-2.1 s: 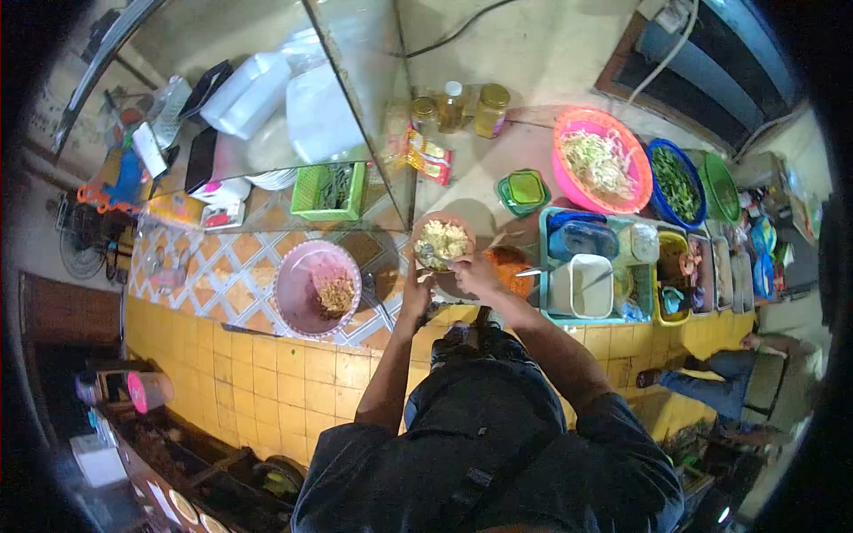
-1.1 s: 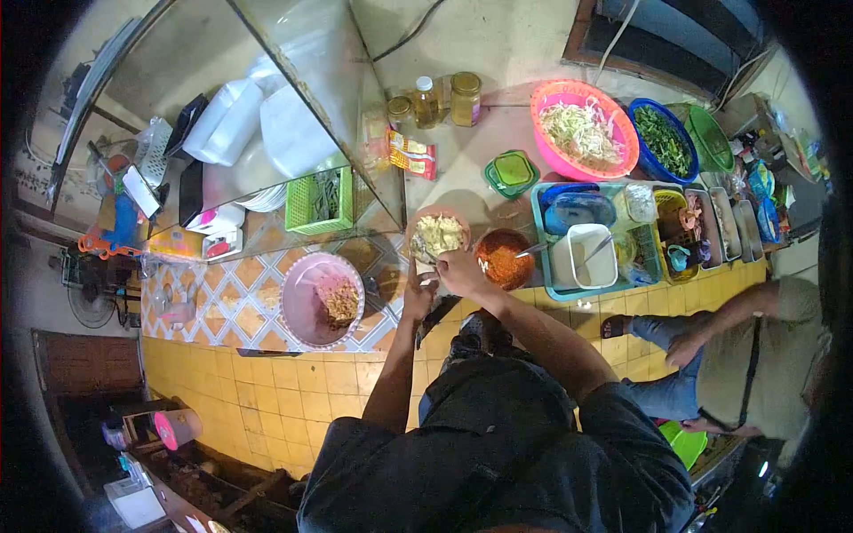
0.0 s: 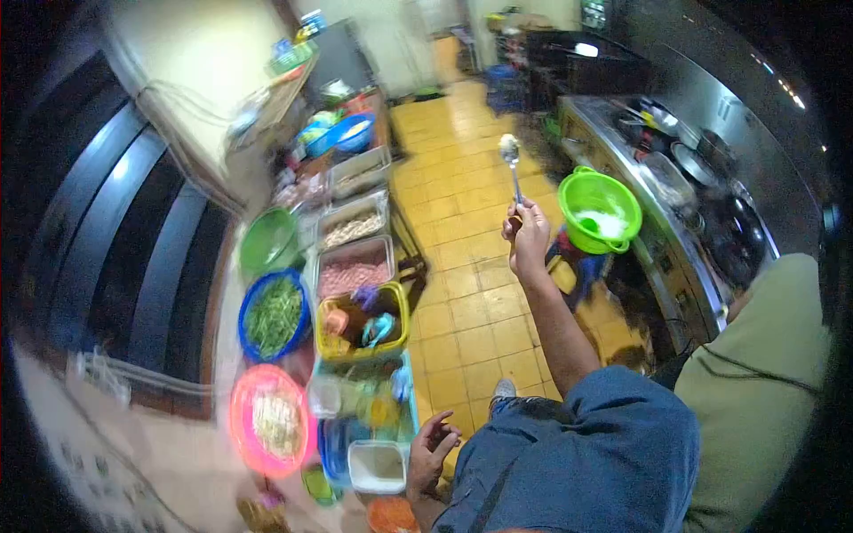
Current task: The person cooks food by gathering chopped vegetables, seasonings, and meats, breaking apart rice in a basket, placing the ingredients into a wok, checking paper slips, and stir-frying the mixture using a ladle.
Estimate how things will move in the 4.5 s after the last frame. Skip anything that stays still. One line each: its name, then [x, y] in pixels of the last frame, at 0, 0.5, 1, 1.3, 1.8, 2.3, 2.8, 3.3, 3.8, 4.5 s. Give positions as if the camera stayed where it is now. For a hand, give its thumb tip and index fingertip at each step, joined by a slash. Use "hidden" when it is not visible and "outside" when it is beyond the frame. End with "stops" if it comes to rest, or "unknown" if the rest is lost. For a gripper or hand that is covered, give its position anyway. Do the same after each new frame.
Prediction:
small metal spoon: [513, 169] [719, 256] [738, 249] [737, 238] [751, 241] [576, 492] outside hidden hidden hidden
left hand: [456, 435]/[450, 415] [555, 276]/[556, 270] [633, 214]/[634, 213] [656, 209]/[655, 208] [716, 250]/[723, 256] [655, 297]/[651, 308] [556, 365]/[546, 369] [521, 427]/[511, 427] [658, 361]/[653, 378] [726, 344]/[722, 348]
right hand: [513, 204]/[509, 197] [707, 266]/[705, 267] [732, 256]/[730, 255] [737, 247]/[736, 250] [750, 253]/[747, 256] [571, 475]/[573, 472] outside outside [502, 420]/[499, 422] [704, 402]/[699, 403]

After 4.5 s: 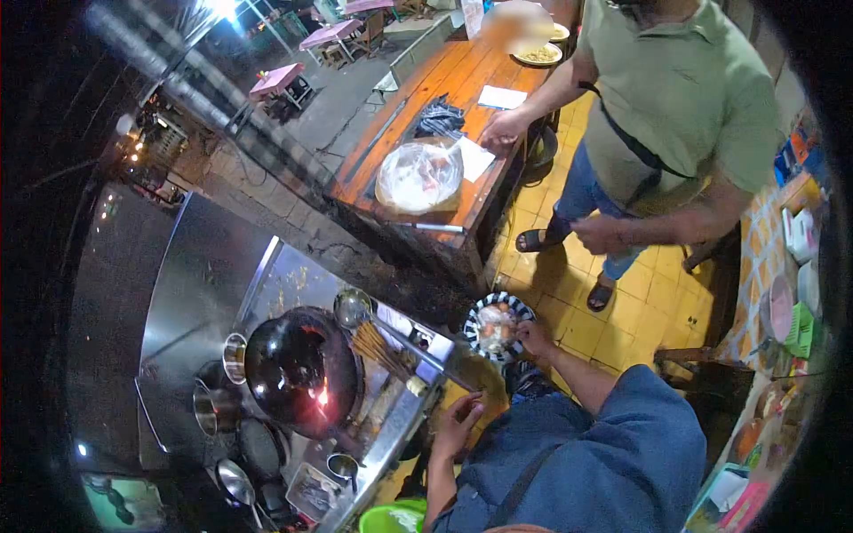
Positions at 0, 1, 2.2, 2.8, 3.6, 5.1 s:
left hand: [481, 407]/[479, 398] [533, 368]/[548, 355] outside [708, 515]/[710, 507] [724, 515]/[726, 509] [651, 454]/[650, 435]
right hand: [513, 331]/[513, 332] [540, 345]/[541, 348] [686, 504]/[689, 503] unknown

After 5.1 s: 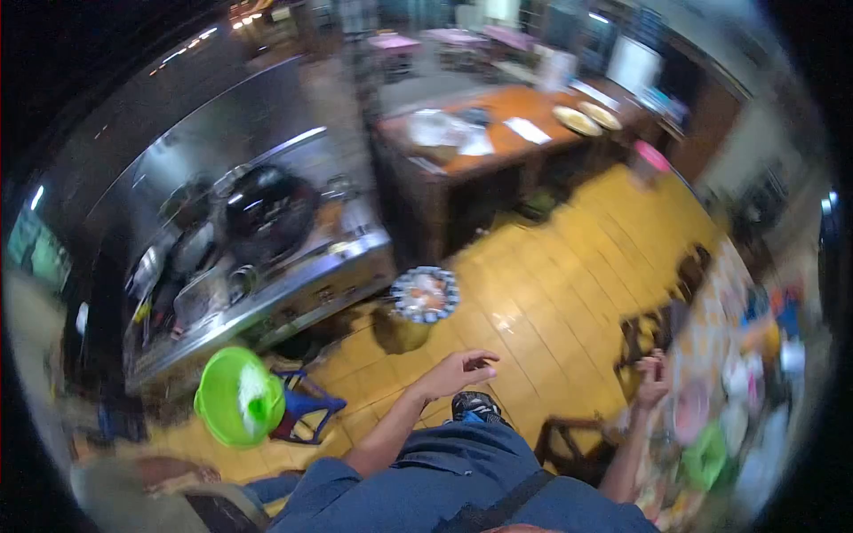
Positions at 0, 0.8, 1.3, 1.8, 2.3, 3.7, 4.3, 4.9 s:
long-handled metal ladle: [341, 200] [341, 200] [341, 200] [350, 207] [345, 202] [274, 204] [272, 213] [277, 211]
steel mug: [243, 281] [243, 281] [243, 281] [251, 285] [229, 255] [215, 140] [234, 269] [246, 288]
handful of pink meat pieces: [652, 365] [275, 191] [273, 205] stops
left hand: [492, 373]/[498, 360] [249, 351]/[252, 353] [244, 304]/[233, 300] [251, 309]/[236, 287] [230, 269]/[226, 262] [212, 166]/[219, 145] [233, 284]/[229, 279] [248, 303]/[241, 293]
right hand: [654, 360]/[655, 353] [268, 181]/[267, 184] [272, 202]/[275, 200] [375, 258]/[383, 259] [367, 256]/[375, 249] [294, 223]/[298, 215] [288, 232]/[291, 227] [285, 228]/[290, 223]

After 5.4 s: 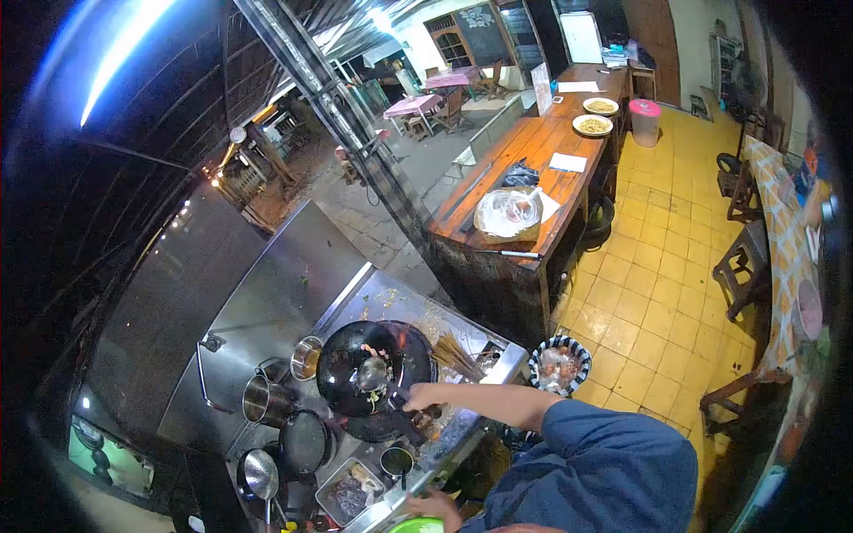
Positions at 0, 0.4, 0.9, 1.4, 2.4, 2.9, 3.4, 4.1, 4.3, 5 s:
left hand: [424, 492]/[408, 496] [500, 483]/[500, 477] [541, 472]/[537, 471] [664, 457]/[659, 451] unknown
right hand: [407, 411]/[417, 408] [503, 378]/[497, 384] [646, 415]/[644, 416] [732, 475]/[734, 473] unknown

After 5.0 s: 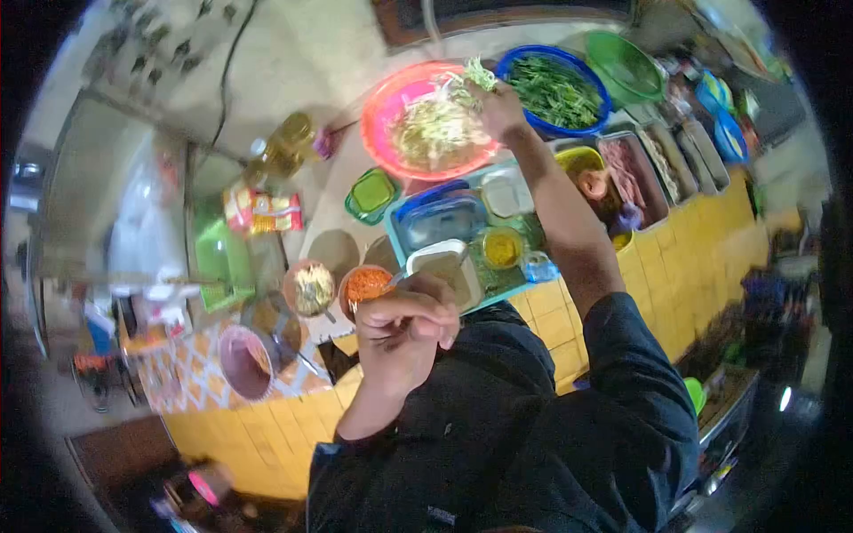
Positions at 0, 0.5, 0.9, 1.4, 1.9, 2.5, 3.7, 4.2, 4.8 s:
handful of shredded cabbage: [478, 80] [639, 402] outside outside outside stops
large green rice basket: [693, 396] [693, 396] [693, 396] [693, 396] [693, 396] [659, 414] [662, 414] [658, 414] [655, 414]
small green scoop: hidden [655, 412] [655, 412] [655, 412] [659, 408] [663, 393] [661, 412] [663, 400] [644, 407]
left hand: [423, 328]/[439, 313] [556, 405]/[560, 395] [562, 372]/[561, 364] [595, 383]/[595, 382] [623, 383]/[621, 376] [662, 402]/[656, 392] [651, 406]/[647, 396] stops
right hand: [469, 84]/[465, 79] [653, 420]/[659, 413] outside outside [655, 421]/[662, 416] [658, 406]/[668, 391] [655, 421]/[666, 412] [660, 412]/[667, 399] [639, 418]/[651, 406]

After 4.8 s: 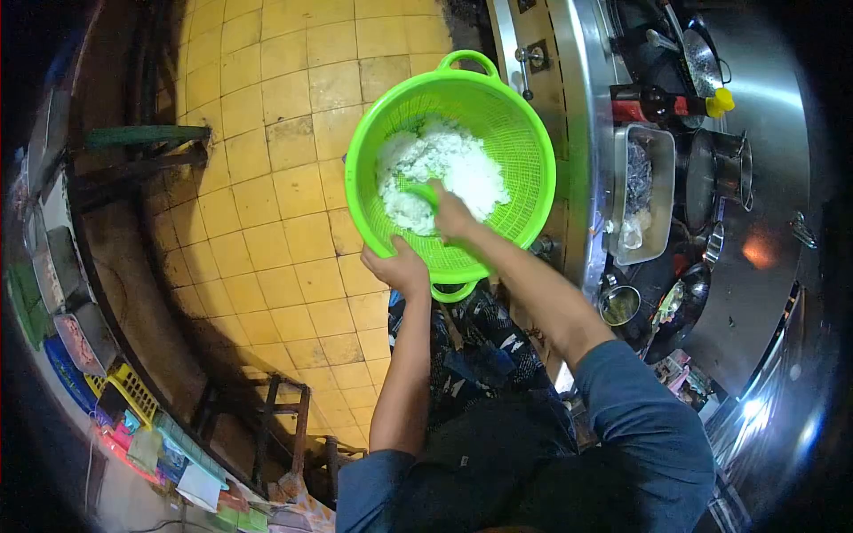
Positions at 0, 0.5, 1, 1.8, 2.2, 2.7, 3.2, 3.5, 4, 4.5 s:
small green scoop: [422, 196] [459, 179] [429, 185] [429, 226] [419, 155] [446, 209] [409, 196] [424, 208] [437, 185] [436, 196]
right hand: [439, 216]/[431, 177] [467, 194]/[471, 164] [449, 201]/[439, 164] [445, 235]/[421, 214] [431, 174]/[419, 139] [465, 209]/[444, 182] [411, 208]/[400, 182] [437, 215]/[415, 193] [449, 197]/[450, 172] [456, 206]/[436, 179]

